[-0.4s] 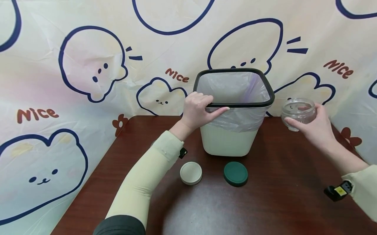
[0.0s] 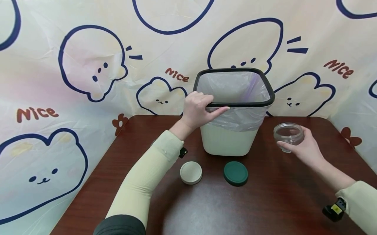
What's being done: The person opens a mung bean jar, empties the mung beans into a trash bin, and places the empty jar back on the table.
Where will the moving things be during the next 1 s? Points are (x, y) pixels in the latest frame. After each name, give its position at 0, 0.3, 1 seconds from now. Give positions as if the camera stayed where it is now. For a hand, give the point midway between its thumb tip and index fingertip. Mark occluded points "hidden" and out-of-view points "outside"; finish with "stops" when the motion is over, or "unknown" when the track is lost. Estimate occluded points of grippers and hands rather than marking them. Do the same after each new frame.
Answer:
clear glass jar: (289, 137) (283, 145) (277, 153)
right hand: (285, 134) (281, 143) (274, 152)

